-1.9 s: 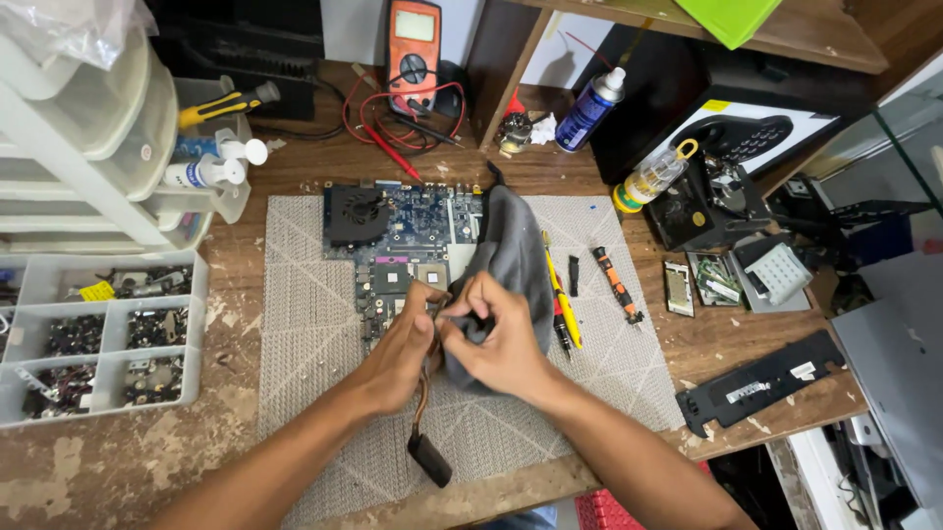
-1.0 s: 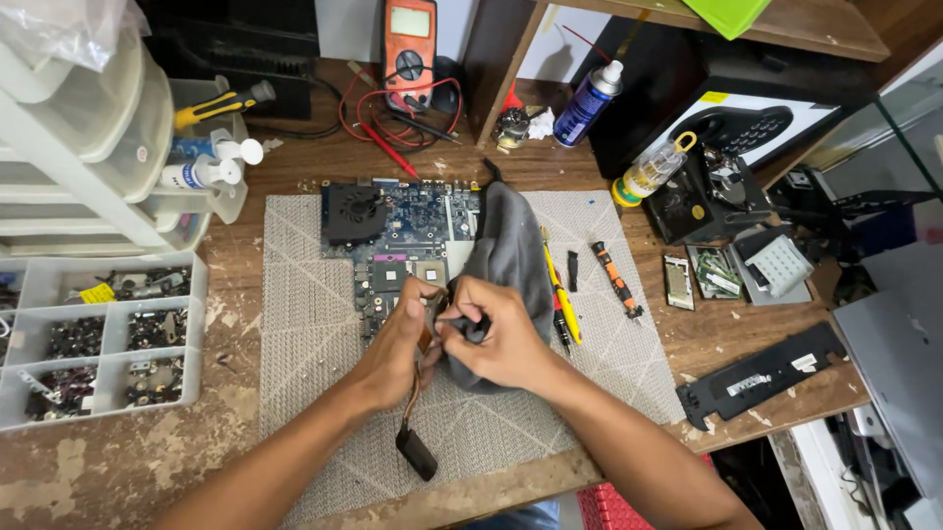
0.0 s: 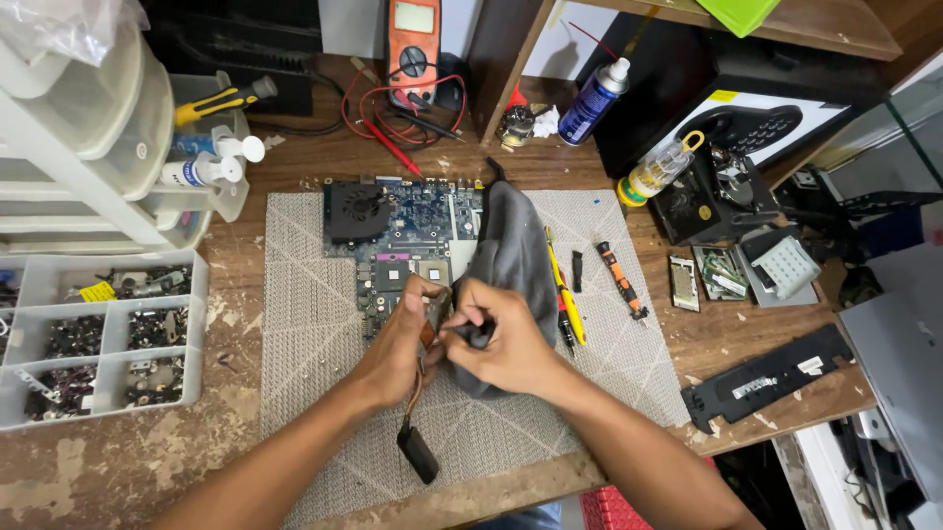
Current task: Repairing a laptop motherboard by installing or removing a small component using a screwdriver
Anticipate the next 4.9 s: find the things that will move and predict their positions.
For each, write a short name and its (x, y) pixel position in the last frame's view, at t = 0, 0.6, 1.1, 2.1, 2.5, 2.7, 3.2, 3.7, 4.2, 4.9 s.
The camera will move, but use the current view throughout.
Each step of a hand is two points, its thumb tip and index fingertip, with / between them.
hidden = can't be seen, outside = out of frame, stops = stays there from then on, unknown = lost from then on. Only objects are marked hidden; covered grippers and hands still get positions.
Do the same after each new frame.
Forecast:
left hand: (414, 297)/(451, 311) (411, 297)/(453, 313) (411, 301)/(454, 315) (409, 301)/(452, 314) (409, 300)/(454, 315) (405, 296)/(451, 312) (398, 296)/(452, 313) (393, 295)/(451, 310) (407, 297)/(455, 311) (401, 302)/(452, 313)
right hand: (444, 338)/(476, 329) (444, 328)/(480, 327) (447, 335)/(482, 331) (445, 335)/(487, 327) (445, 336)/(481, 332) (444, 332)/(479, 327) (449, 316)/(489, 322) (449, 318)/(487, 322) (439, 323)/(483, 330) (447, 320)/(485, 324)

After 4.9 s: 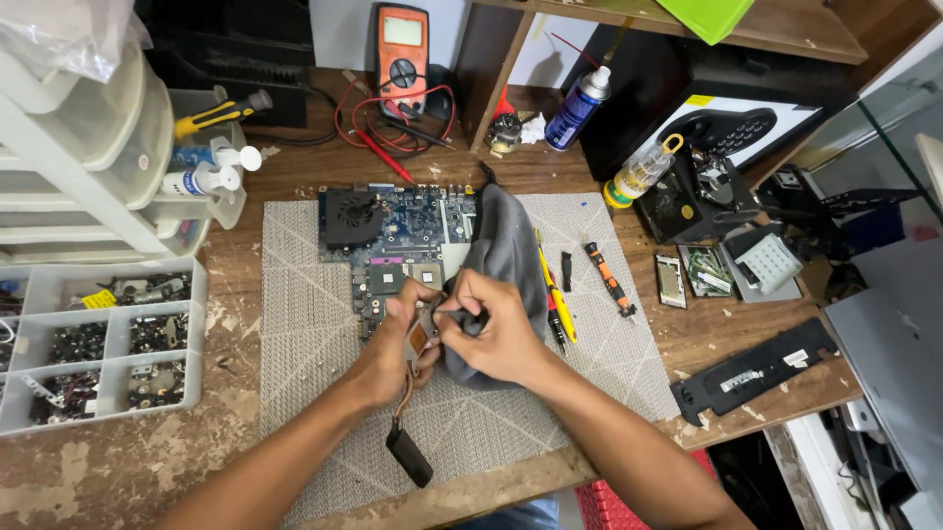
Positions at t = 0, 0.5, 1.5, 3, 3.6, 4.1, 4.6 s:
gray cloth: (505, 264) (504, 269) (498, 255) (503, 248) (507, 249) (509, 251) (516, 244)
left hand: (395, 301)/(446, 312) (399, 299)/(446, 314) (366, 304)/(456, 304) (409, 296)/(465, 302) (435, 315)/(461, 320) (431, 321)/(458, 319) (431, 320)/(458, 313)
right hand: (440, 317)/(477, 320) (439, 330)/(472, 326) (462, 330)/(492, 311) (498, 306)/(476, 295) (476, 315)/(467, 302) (480, 316)/(468, 306) (480, 294)/(470, 285)

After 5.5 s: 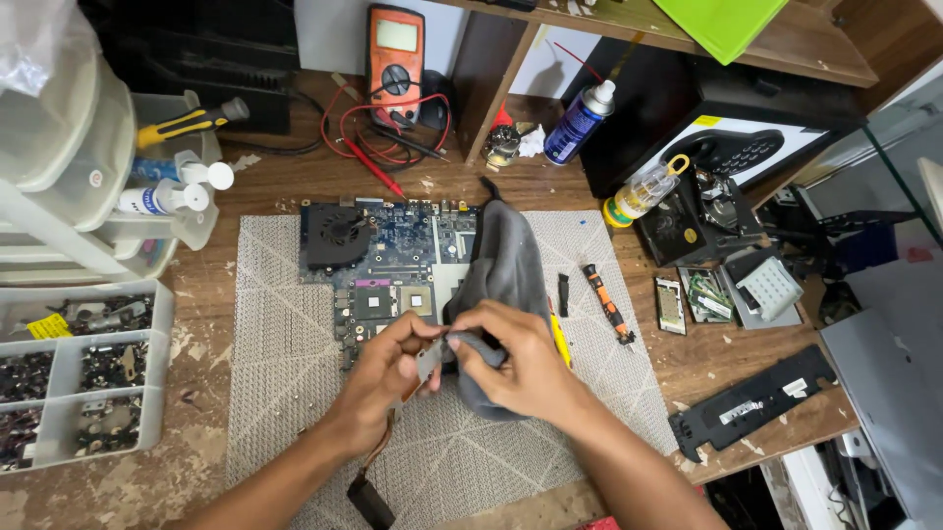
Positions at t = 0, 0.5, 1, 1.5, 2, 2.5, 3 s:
laptop heatsink with copper pipe: (390, 421) (388, 422) (390, 422) (380, 403) (391, 410) (406, 411) (406, 413)
left hand: (410, 366)/(446, 356) (404, 368)/(438, 358) (402, 365)/(436, 358) (382, 323)/(443, 342) (399, 358)/(442, 331) (404, 356)/(435, 315) (404, 358)/(434, 316)

